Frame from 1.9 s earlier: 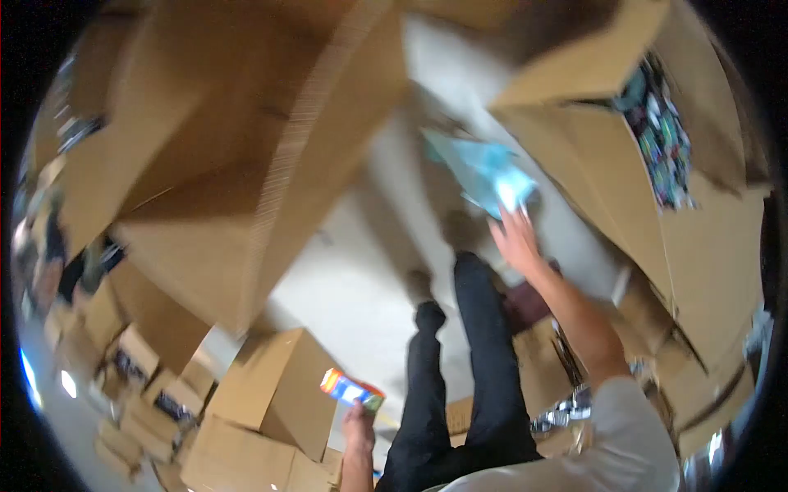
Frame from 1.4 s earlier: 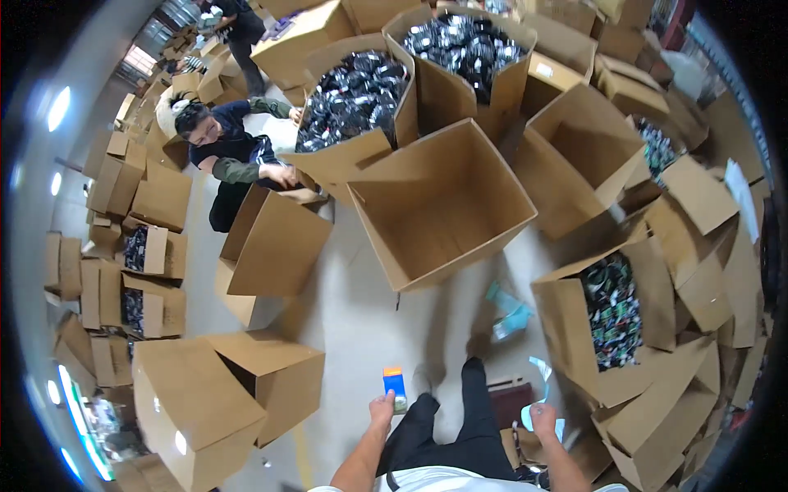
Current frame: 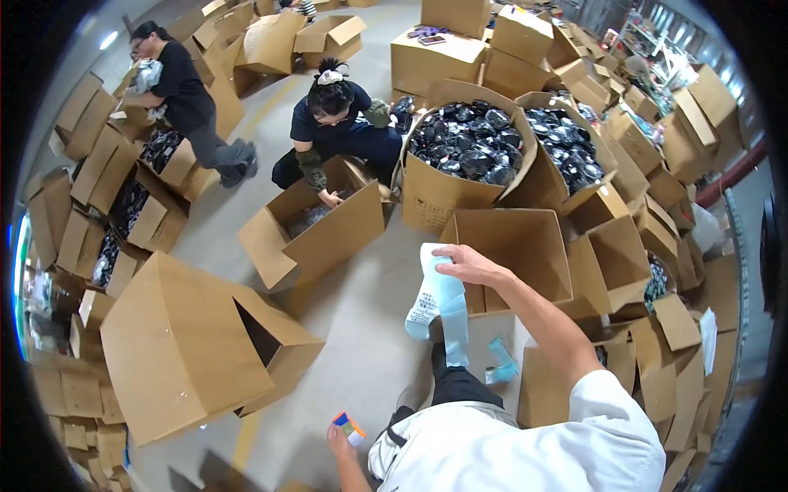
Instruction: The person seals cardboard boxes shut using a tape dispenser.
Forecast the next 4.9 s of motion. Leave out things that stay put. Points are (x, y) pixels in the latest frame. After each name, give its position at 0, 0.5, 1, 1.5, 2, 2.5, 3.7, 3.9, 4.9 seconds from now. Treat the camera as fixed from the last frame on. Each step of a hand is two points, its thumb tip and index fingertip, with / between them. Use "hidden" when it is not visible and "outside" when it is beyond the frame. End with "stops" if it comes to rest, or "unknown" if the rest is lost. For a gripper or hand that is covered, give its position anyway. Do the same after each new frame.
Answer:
orange and blue tape dispenser: (348, 429) (374, 454) (390, 475) (409, 490) (402, 479) (352, 425) (370, 426) (369, 399) (423, 362)
light blue strip of labels: (438, 299) (414, 188) (437, 204) (391, 172) (376, 152) (481, 119) (481, 119) (481, 119) hidden
empty open cardboard box: (507, 258) (507, 258) (507, 258) (507, 258) (507, 258) (507, 258) (487, 259) (486, 262) (475, 256)
left hand: (337, 426)/(336, 422) (358, 453)/(360, 448) (373, 475)/(374, 471) outside/(392, 490) (386, 483)/(385, 480) (336, 420)/(341, 418) (370, 412)/(367, 410) (368, 389)/(372, 385) (431, 350)/(433, 347)
right hand: (440, 265)/(434, 249) (421, 236)/(411, 228) (416, 228)/(418, 218) (401, 202)/(393, 189) (400, 215)/(392, 202) (485, 372)/(487, 368) (492, 314)/(494, 312) (498, 314)/(495, 319) (588, 306)/(573, 315)

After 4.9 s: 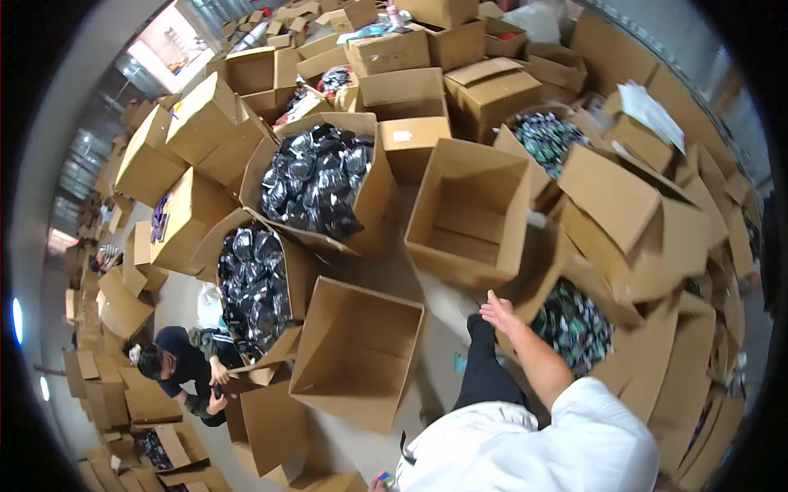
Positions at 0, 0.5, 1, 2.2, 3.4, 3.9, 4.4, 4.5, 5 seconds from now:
orange and blue tape dispenser: (385, 481) (396, 438) (368, 373) (469, 196) (392, 191) (456, 161) (577, 179) (610, 203) (541, 346)
empty open cardboard box: (469, 213) (482, 207) (511, 189) (489, 83) (425, 55) (449, 40) (529, 72) hidden hidden
left hand: (383, 469)/(386, 462) (384, 438)/(384, 432) (354, 380)/(355, 372) (476, 183)/(479, 186) (389, 184)/(394, 180) (435, 161)/(440, 160) (569, 170)/(572, 164) (600, 193)/(608, 187) (576, 299)/(584, 312)
right hand: (497, 293)/(495, 304) (513, 276)/(512, 281) (545, 232)/(550, 236) (579, 35)/(574, 37) (422, 127)/(424, 132) (427, 106)/(424, 113) (587, 197)/(572, 198) (602, 212)/(589, 215) (540, 331)/(534, 332)

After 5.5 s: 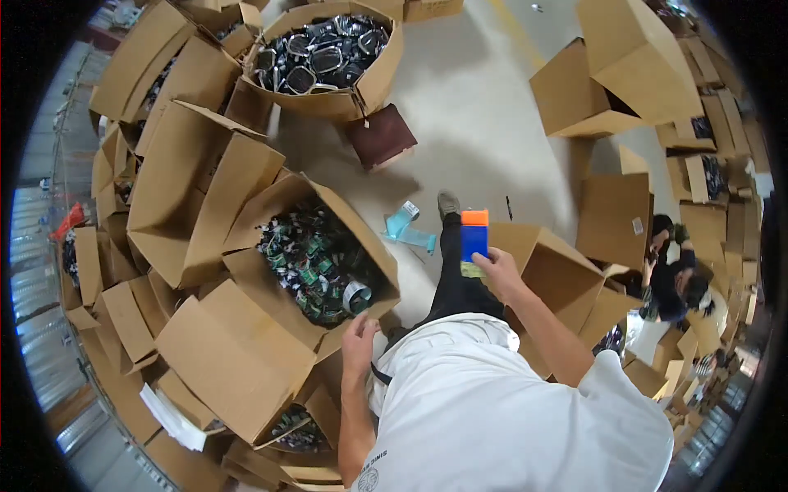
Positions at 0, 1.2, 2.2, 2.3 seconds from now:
orange and blue tape dispenser: (474, 241) (506, 97) outside outside
left hand: (373, 323)/(370, 313) (427, 153)/(429, 159) (412, 9)/(414, 14) (407, 10)/(409, 15)
right hand: (477, 261)/(475, 261) (516, 111)/(513, 112) outside outside

